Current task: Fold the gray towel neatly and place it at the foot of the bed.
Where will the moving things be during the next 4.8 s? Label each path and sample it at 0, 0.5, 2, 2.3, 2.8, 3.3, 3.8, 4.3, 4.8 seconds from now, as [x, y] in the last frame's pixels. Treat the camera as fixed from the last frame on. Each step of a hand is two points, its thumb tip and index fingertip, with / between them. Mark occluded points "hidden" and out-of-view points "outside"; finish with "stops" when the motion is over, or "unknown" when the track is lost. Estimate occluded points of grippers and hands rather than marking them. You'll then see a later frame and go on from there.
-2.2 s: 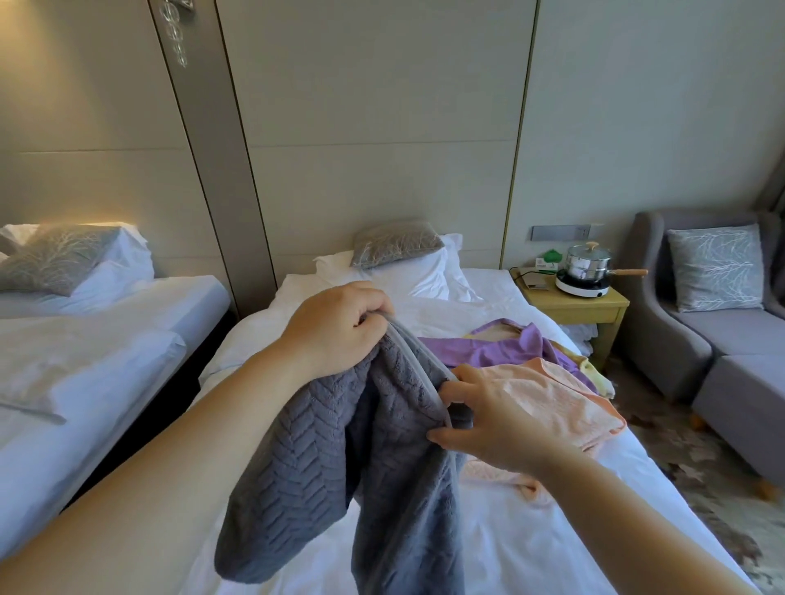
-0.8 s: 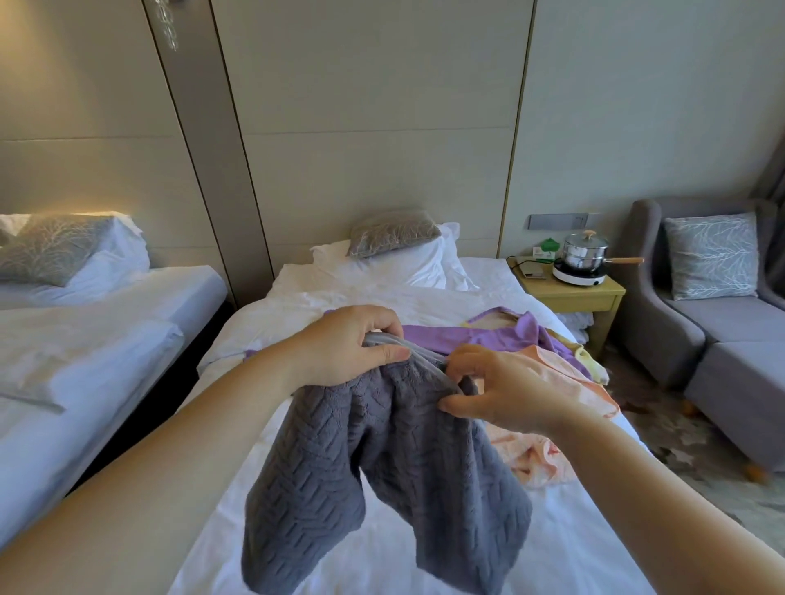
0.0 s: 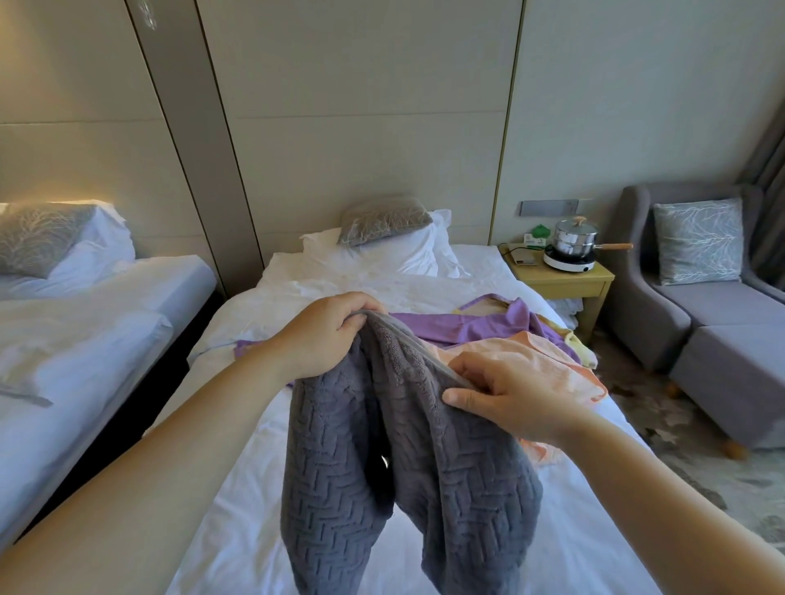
gray herringbone towel: [405, 442] [396, 434] [421, 434] [399, 416] [359, 451] [356, 472] [357, 455] [363, 402] [355, 402]
left hand: [363, 315]/[388, 316] [376, 320]/[411, 338] [417, 343]/[417, 349] [414, 360]/[394, 356] [389, 377]/[385, 335] [378, 296]/[360, 298] [382, 362]/[375, 340] [362, 293]/[354, 278] [352, 278]/[345, 268]
right hand: [440, 393]/[456, 397] [432, 399]/[400, 348] [450, 354]/[466, 330] [496, 286]/[491, 282] [423, 369]/[418, 363] [338, 380]/[353, 346] [404, 374]/[402, 368] [432, 388]/[455, 374] [422, 396]/[412, 391]

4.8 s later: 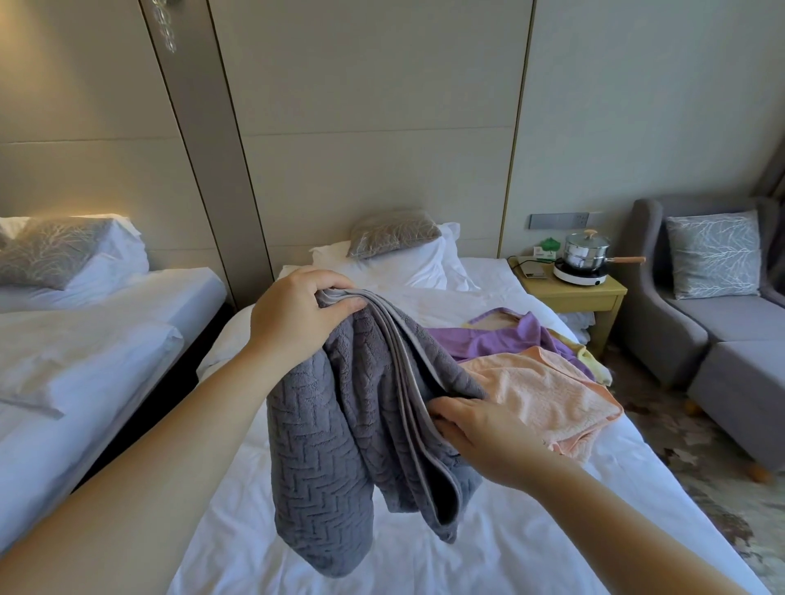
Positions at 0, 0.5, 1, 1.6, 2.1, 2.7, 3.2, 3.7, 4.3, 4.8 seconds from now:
gray herringbone towel: [365, 423] [338, 412] [343, 431] [363, 430] [393, 434] [429, 454] [405, 456] [394, 428] [364, 397] [362, 417]
left hand: [363, 297]/[356, 287] [313, 294]/[306, 292] [367, 306]/[358, 303] [365, 300]/[356, 297] [318, 352]/[311, 369] [429, 351]/[427, 350] [416, 349]/[445, 296] [391, 277]/[389, 268] [237, 256]/[240, 249] [249, 326]/[240, 332]
right hand: [434, 418]/[423, 412] [483, 409]/[496, 401] [408, 396]/[426, 393] [450, 367]/[449, 340] [475, 355]/[483, 344] [431, 351]/[443, 298] [432, 322]/[430, 323] [428, 395]/[424, 377] [482, 306]/[501, 320] [442, 308]/[451, 311]

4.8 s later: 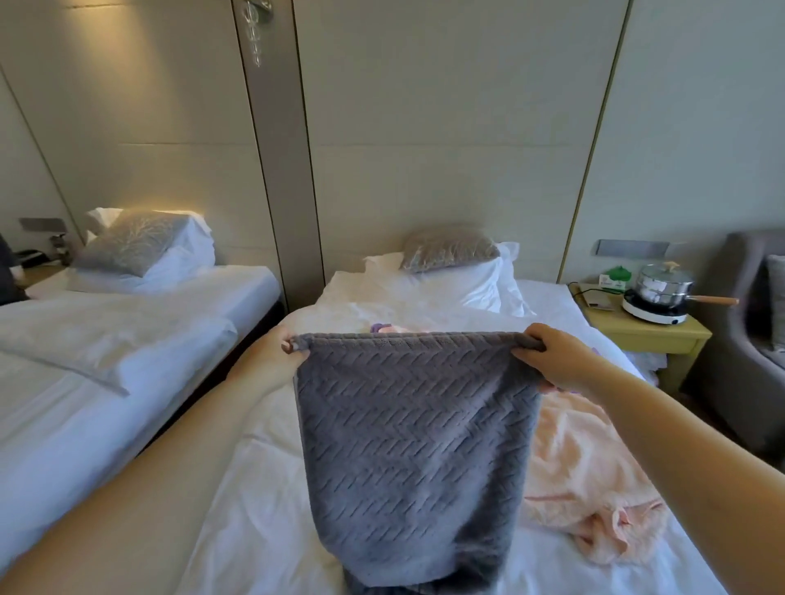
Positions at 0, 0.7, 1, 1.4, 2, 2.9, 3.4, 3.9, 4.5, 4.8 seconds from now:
gray herringbone towel: [415, 460] [397, 319] [402, 297] [395, 452] outside outside outside outside outside outside
left hand: [307, 344]/[298, 350] [314, 205]/[308, 194] [308, 204]/[302, 190] [261, 457]/[259, 442] outside outside outside outside [351, 516]/[350, 490] [346, 461]/[330, 472]
right hand: [512, 349]/[524, 354] [474, 210]/[477, 208] [488, 215]/[494, 212] [503, 485]/[513, 480] outside outside outside outside/[415, 588] [426, 509]/[431, 488] [431, 458]/[450, 446]

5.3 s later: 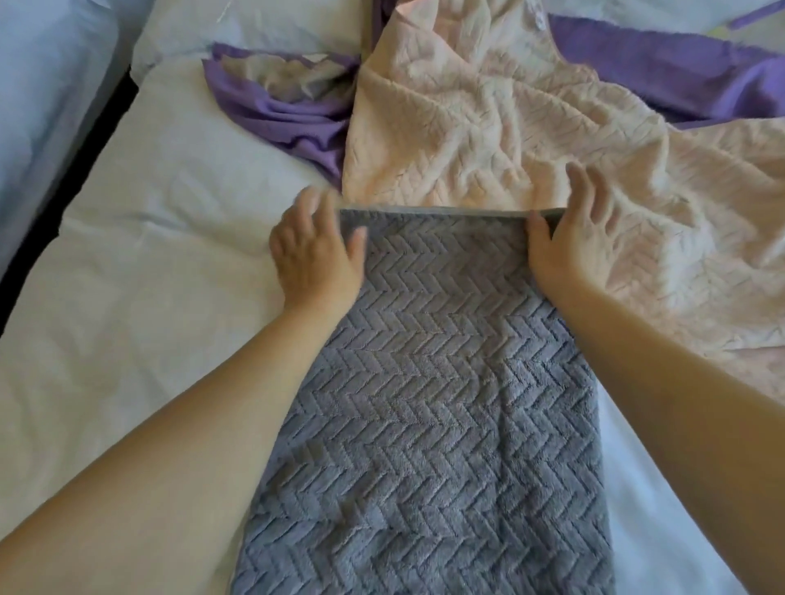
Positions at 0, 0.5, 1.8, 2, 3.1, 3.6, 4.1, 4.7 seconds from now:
gray herringbone towel: [432, 448] [425, 459] [425, 459] [425, 471] [421, 535] [425, 466] [426, 486] [420, 539]
left hand: [360, 228]/[329, 198] [392, 357]/[381, 302] outside outside outside [212, 570]/[214, 577] [297, 575]/[245, 502] outside/[374, 522]
right hand: [534, 209]/[568, 166] [494, 303]/[528, 256] outside outside outside outside outside/[623, 554] outside/[480, 526]

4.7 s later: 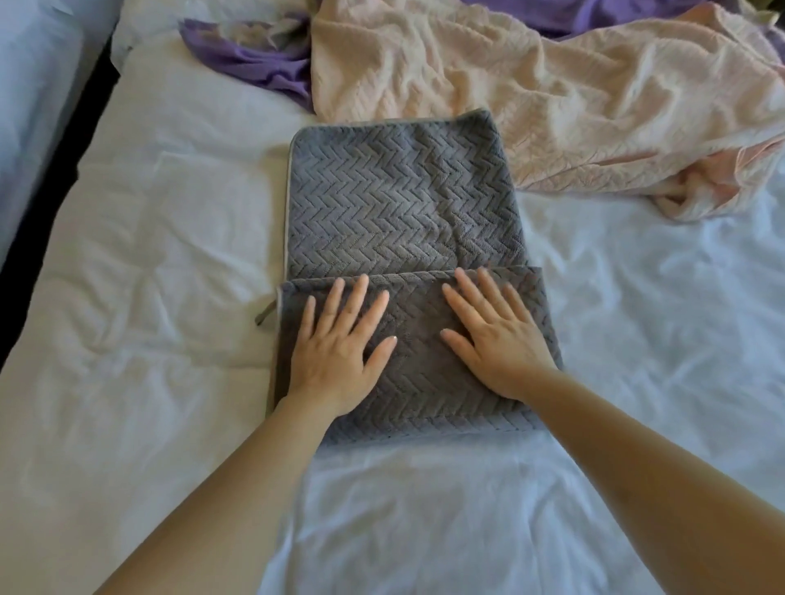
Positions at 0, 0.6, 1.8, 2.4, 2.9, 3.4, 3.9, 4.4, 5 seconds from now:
gray herringbone towel: [411, 282] [411, 289] [408, 517] [411, 337] [405, 318] [406, 322] stops
left hand: [389, 336]/[378, 288] [296, 400]/[289, 419] outside/[186, 594] [278, 275]/[287, 306] [290, 269]/[279, 281] [386, 272]/[377, 233] [331, 315]/[315, 275] [282, 358]/[264, 345] [271, 337]/[267, 349]
right hand: [446, 325]/[450, 278] [533, 382]/[542, 368] outside/[630, 583] [529, 264]/[516, 281] [503, 250]/[508, 270] [434, 258]/[446, 226] [466, 311]/[477, 271] [504, 351]/[528, 315] [533, 354]/[546, 368]

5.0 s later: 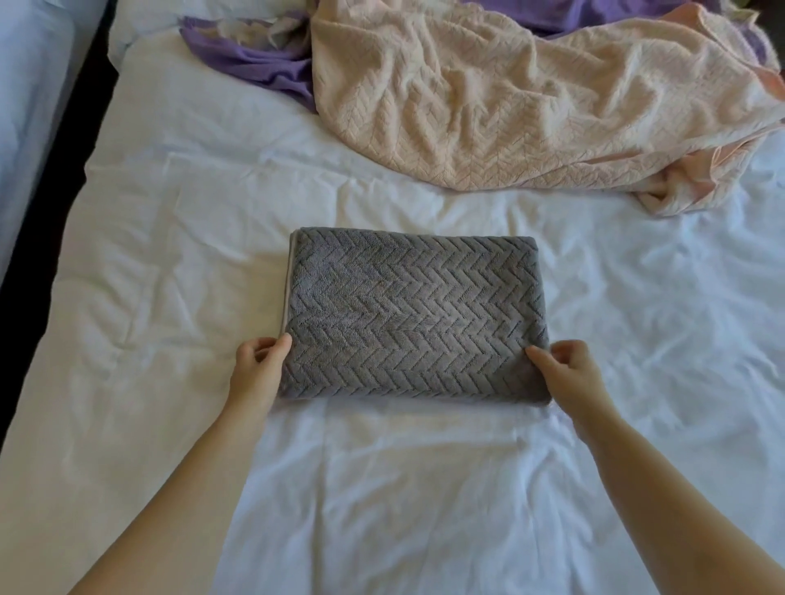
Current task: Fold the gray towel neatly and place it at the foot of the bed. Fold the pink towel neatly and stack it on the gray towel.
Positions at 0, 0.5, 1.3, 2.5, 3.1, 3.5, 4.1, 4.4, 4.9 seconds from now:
gray herringbone towel: [415, 315] [415, 313] [752, 402] [713, 412] [765, 388] stops
pink herringbone towel: [527, 98] [527, 98] [527, 98] [527, 98] [527, 98] [527, 98] [527, 98] [527, 98] [541, 84]
left hand: [288, 331]/[283, 342] [299, 263]/[303, 283] [781, 251]/[745, 272] outside [768, 340]/[784, 305] [663, 296]/[655, 263] [434, 212]/[415, 182] [453, 194]/[441, 156] [438, 147]/[431, 152]
right hand: [528, 342]/[540, 353] [520, 283]/[520, 302] outside outside outside outside [613, 237]/[615, 218] [578, 189]/[589, 167] [597, 159]/[593, 170]

